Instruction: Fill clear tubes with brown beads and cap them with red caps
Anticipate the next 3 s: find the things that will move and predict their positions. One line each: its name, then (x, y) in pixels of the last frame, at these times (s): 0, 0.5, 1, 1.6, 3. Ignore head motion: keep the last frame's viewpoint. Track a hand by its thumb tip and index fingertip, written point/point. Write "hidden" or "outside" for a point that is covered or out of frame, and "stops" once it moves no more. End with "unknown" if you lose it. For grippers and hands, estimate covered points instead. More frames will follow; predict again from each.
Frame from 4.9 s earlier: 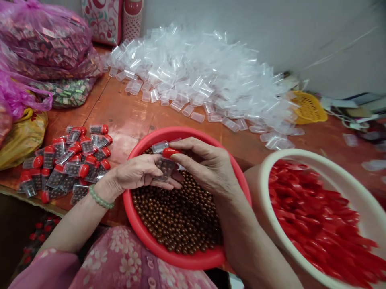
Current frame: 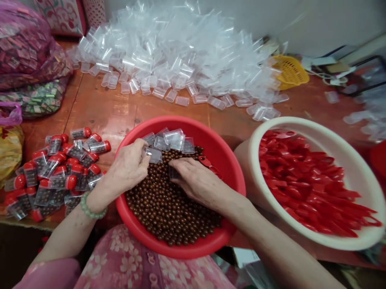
clear plastic tube: (174, 172) (166, 176) (155, 182) (168, 181) (147, 166)
left hand: (147, 157)/(150, 150) (147, 154)/(149, 152) (154, 171)/(159, 152) (169, 188)/(173, 178) (162, 176)/(159, 167)
right hand: (173, 175)/(166, 167) (160, 187)/(153, 186) (157, 196)/(144, 180) (182, 191)/(172, 173) (162, 182)/(163, 170)

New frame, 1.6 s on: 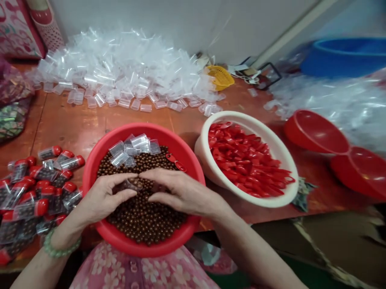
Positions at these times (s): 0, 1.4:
clear plastic tube: (136, 185) (116, 175)
left hand: (137, 191)/(142, 182) (129, 182)/(127, 174)
right hand: (150, 192)/(140, 177) (131, 187)/(130, 176)

